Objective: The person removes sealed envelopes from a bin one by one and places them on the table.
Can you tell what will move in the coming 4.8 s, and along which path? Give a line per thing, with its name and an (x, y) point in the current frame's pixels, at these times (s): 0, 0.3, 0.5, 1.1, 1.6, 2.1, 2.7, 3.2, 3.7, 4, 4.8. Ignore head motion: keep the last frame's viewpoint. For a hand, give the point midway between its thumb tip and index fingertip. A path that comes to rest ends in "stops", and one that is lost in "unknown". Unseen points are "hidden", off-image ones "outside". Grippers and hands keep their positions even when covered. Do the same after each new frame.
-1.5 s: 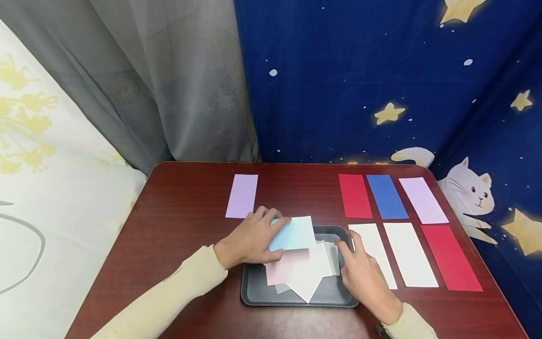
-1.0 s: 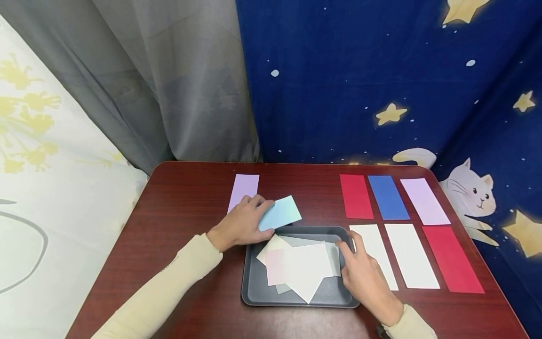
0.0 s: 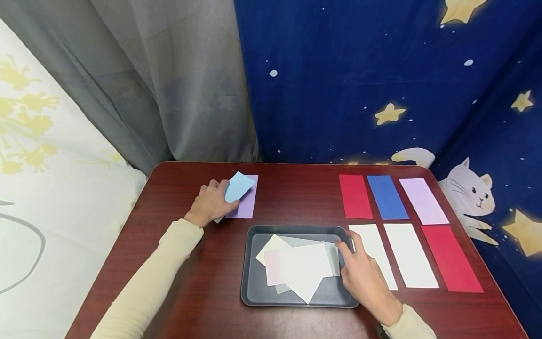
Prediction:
light blue envelope: (232, 194) (220, 192) (215, 193) (207, 195) stops
left hand: (227, 192) (215, 189) (210, 187) (204, 187) (204, 186) (203, 187) (218, 189) (261, 206) (296, 255) (298, 262) (296, 265)

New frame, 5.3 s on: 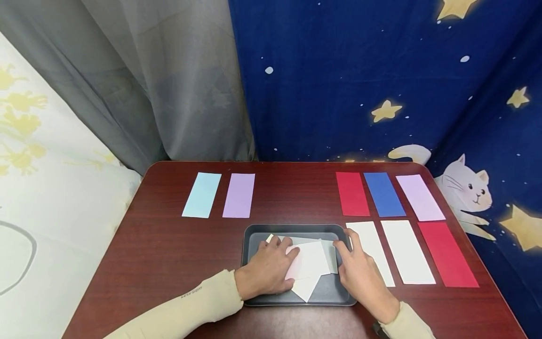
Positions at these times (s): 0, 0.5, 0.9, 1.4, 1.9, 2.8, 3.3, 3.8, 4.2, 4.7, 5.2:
pale pink envelope: (296, 263) (296, 255) (290, 241) (271, 218) (253, 207) (204, 193) (181, 191) (168, 193) stops
left hand: (291, 264) (290, 257) (281, 243) (263, 220) (245, 209) (198, 194) (176, 192) (163, 192) (162, 193) (167, 192) (190, 193)

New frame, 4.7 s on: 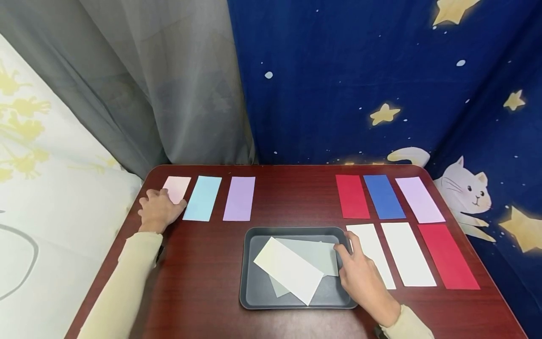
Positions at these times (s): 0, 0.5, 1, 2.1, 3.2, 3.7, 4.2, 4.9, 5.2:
cream envelope: (288, 271) (288, 271) (288, 271) (289, 271) (293, 271) (288, 267) (283, 263) (267, 252) (253, 249)
left hand: (168, 196) (191, 196) (241, 210) (283, 272) (290, 272) (288, 271) (282, 267) (264, 255) (251, 251)

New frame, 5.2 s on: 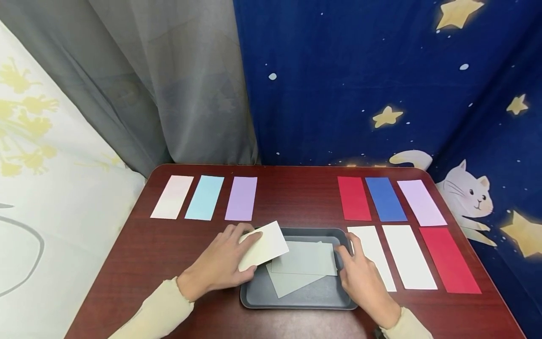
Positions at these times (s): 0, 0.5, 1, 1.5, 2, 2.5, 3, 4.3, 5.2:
cream envelope: (255, 249) (233, 245) (207, 242) (179, 244) (149, 251) (143, 255) stops
left hand: (253, 250) (229, 244) (202, 239) (175, 244) (147, 250) (143, 251) (144, 252) (253, 240) (286, 258)

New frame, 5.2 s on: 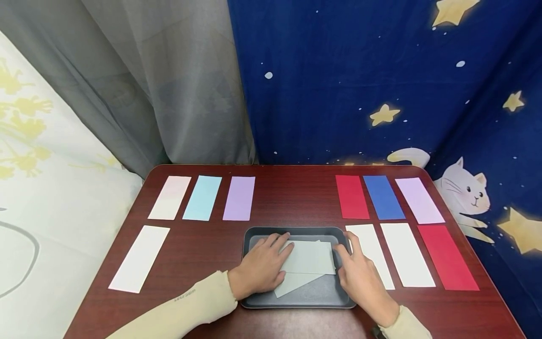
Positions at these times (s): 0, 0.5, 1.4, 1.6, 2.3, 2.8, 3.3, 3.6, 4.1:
gray-green envelope: (302, 257) (302, 257) (300, 254) (293, 253) (266, 244) (243, 245) (217, 253) (202, 256) (190, 259)
left hand: (284, 258) (287, 257) (283, 257) (278, 255) (249, 251) (227, 253) (205, 262) (191, 266) (184, 267)

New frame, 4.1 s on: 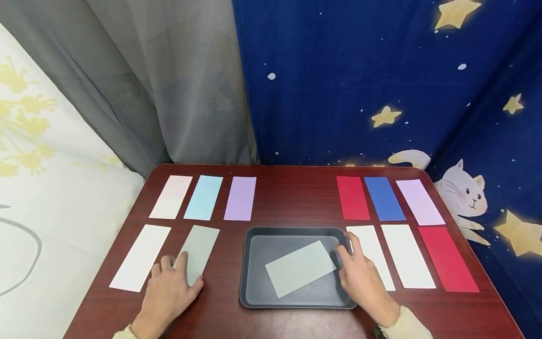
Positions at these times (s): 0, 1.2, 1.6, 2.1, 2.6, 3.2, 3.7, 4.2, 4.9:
gray-green envelope: (301, 268) (301, 268) (301, 268) (301, 268) (302, 268) (303, 267) (302, 264) (295, 257) (274, 250)
left hand: (185, 267) (206, 254) (232, 250) (267, 258) (290, 271) (290, 272) (288, 268) (280, 262) (259, 255)

